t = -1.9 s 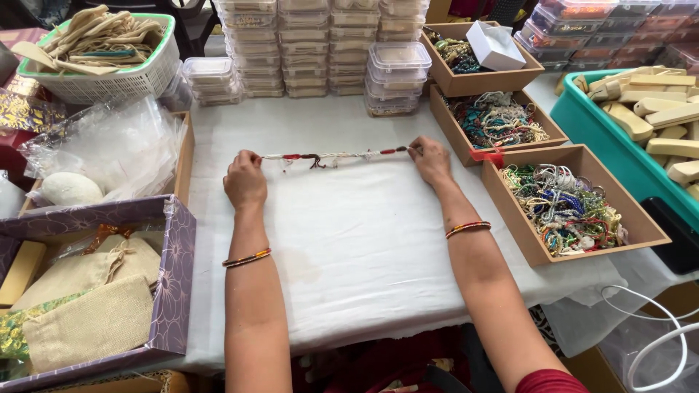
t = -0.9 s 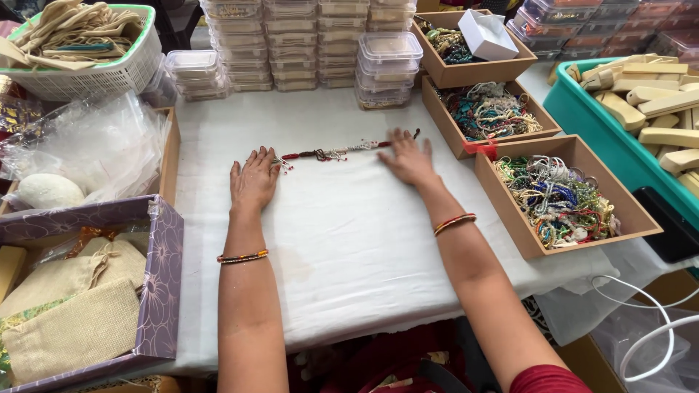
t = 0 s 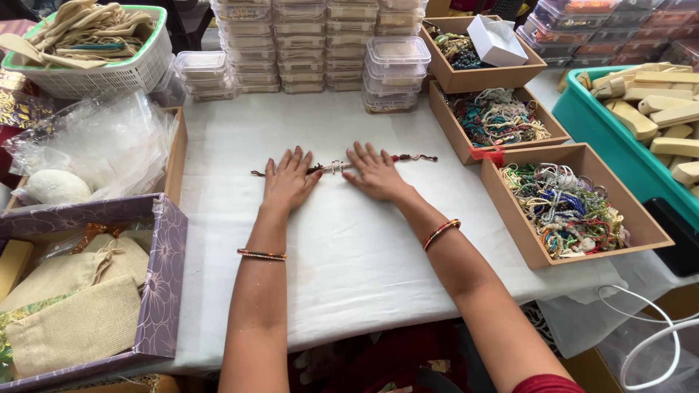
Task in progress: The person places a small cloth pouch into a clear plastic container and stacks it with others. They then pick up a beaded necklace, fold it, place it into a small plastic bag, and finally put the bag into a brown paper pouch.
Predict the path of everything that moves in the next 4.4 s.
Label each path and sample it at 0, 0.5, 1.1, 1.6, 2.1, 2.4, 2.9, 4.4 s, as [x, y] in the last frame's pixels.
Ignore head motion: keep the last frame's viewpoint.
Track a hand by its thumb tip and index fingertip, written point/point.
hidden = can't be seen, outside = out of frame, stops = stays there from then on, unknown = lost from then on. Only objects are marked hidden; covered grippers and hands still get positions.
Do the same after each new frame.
red, white and brown beaded necklace: [339, 166] [341, 161] [341, 162] [342, 156] [345, 156] [337, 166] [341, 147] [338, 165]
left hand: [317, 165]/[308, 144] [300, 163]/[290, 145] [289, 160]/[282, 147] [292, 162]/[288, 150] [286, 157]/[274, 170] [325, 168]/[311, 142] [286, 162]/[283, 161] [455, 375]/[480, 363]
right hand: [346, 170]/[350, 142] [395, 154]/[400, 146] [389, 147]/[394, 128] [399, 149]/[409, 138] [419, 134]/[419, 135] [356, 161]/[357, 138] [409, 131]/[408, 133] [358, 173]/[359, 151]

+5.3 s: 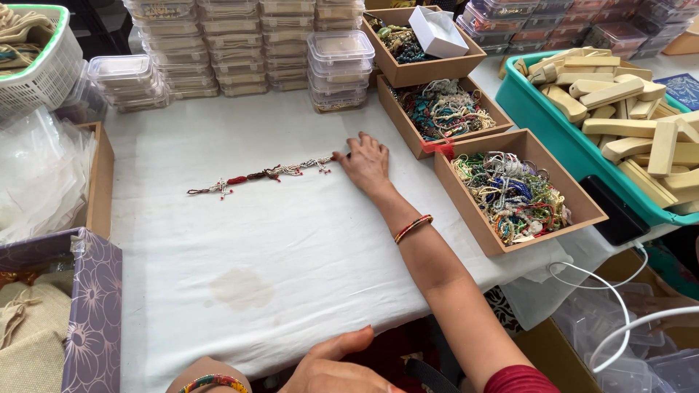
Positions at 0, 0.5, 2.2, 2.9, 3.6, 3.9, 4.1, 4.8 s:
red, white and brown beaded necklace: [286, 170] [286, 170] [286, 170] [282, 153] [272, 176] [289, 178] [290, 184] [285, 175]
left hand: [355, 349]/[377, 368] [354, 358]/[376, 385] [340, 385]/[331, 347] [205, 177]/[196, 181] [200, 176]/[201, 191] [217, 179]/[215, 187] [230, 182]/[224, 192] [221, 167]/[209, 183]
right hand: [332, 154]/[347, 142] [338, 147]/[354, 139] [323, 152]/[337, 143] [346, 139]/[347, 135] [306, 168]/[311, 161] [331, 164]/[342, 173] [307, 163]/[309, 156] [332, 168]/[332, 170]

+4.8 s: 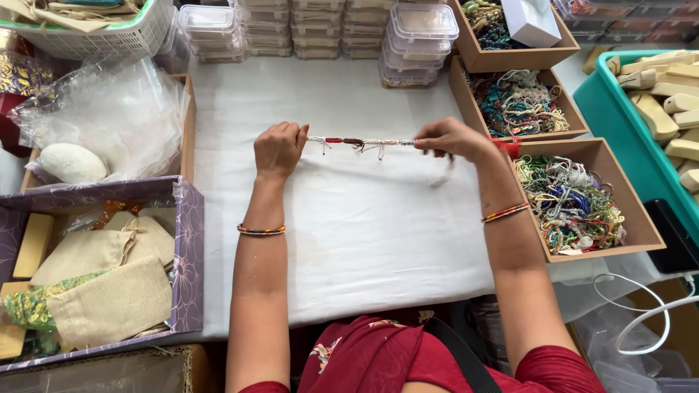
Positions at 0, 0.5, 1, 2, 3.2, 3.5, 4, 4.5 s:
red, white and brown beaded necklace: [367, 142] [358, 140] [368, 133] [365, 138] [375, 144] [377, 140] [386, 140] [380, 144]
left hand: [307, 125]/[293, 140] [335, 141]/[320, 110] [317, 139]/[314, 131] [354, 152]/[339, 121] [345, 149]/[338, 132] [334, 130]/[332, 135] [350, 141]/[333, 143] [359, 137]/[351, 146]
right hand: [415, 142]/[412, 142] [365, 146]/[370, 114] [426, 120]/[430, 115] [379, 151]/[381, 123] [396, 143]/[396, 135] [403, 136]/[408, 140] [440, 107]/[446, 128] [380, 149]/[377, 140]

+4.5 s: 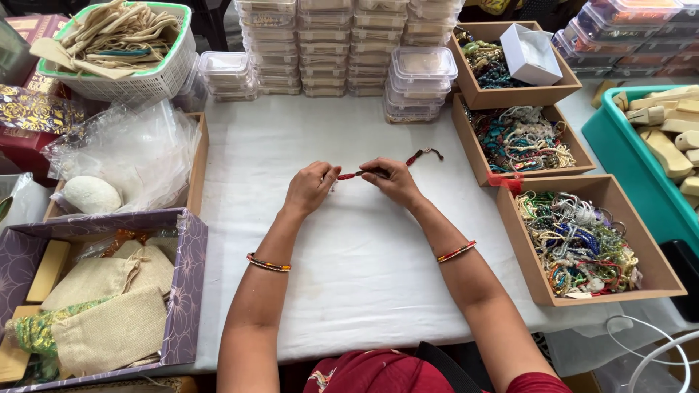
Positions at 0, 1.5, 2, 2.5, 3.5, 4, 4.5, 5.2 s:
red, white and brown beaded necklace: [363, 172] [367, 165] [351, 148] [357, 161] [348, 155] [348, 161] [355, 164] [360, 172]
left hand: [340, 166]/[334, 174] [354, 163]/[360, 172] [338, 147]/[351, 150] [353, 166]/[356, 158] [343, 150]/[351, 162] [349, 156]/[353, 157] [349, 158]/[356, 161] [354, 163]/[356, 164]
right hand: [363, 177]/[360, 168] [364, 167]/[375, 157] [361, 171]/[370, 163] [360, 171]/[361, 168] [357, 178]/[355, 173] [360, 184]/[359, 179] [355, 178]/[355, 170] [358, 172]/[354, 158]

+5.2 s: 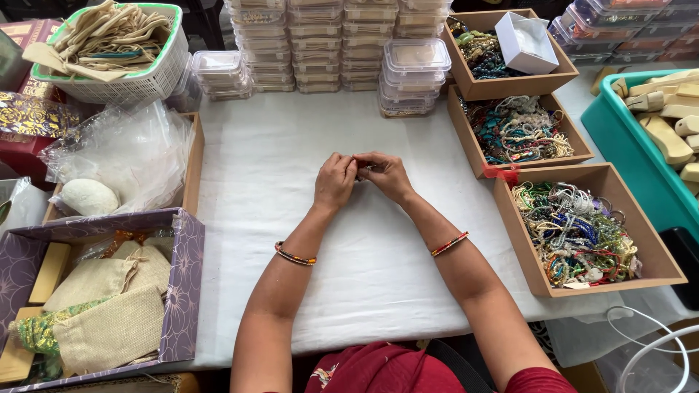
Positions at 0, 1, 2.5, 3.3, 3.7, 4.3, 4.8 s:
left hand: [354, 161]/[355, 162] [365, 173]/[365, 170] [355, 162]/[352, 151] [355, 162]/[353, 153] [355, 161]/[351, 150] [356, 162]/[343, 151] [355, 163]/[355, 154]
right hand: [357, 170]/[353, 156] [369, 153]/[373, 151] [371, 148]/[368, 137] [363, 158]/[360, 152] stops

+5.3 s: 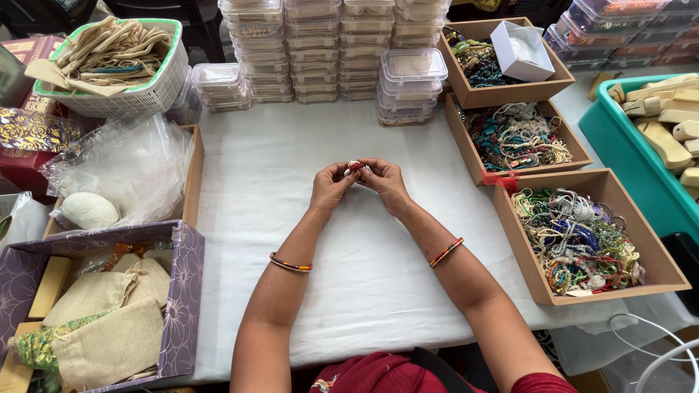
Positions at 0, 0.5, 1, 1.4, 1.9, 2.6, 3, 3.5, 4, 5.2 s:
red, white and brown beaded necklace: [356, 168] [342, 163] [351, 165] [352, 166] [354, 171] [354, 168] [350, 177] [357, 170] [360, 164] [344, 176]
left hand: [357, 172]/[356, 165] [340, 160]/[340, 158] [354, 168]/[354, 165] [353, 169]/[353, 162] [352, 171]/[355, 166] [354, 167]/[351, 161] [351, 173]/[349, 166] [359, 175]/[343, 153] [359, 178]/[356, 166] [340, 159]/[345, 162]
right hand: [361, 168]/[356, 162] [367, 158]/[362, 161] [361, 164]/[355, 158] [358, 167]/[352, 161] [359, 166]/[350, 157] [360, 165]/[353, 161] [357, 168]/[349, 167] [364, 164]/[360, 160] [370, 157]/[367, 151] [352, 178]/[347, 166]

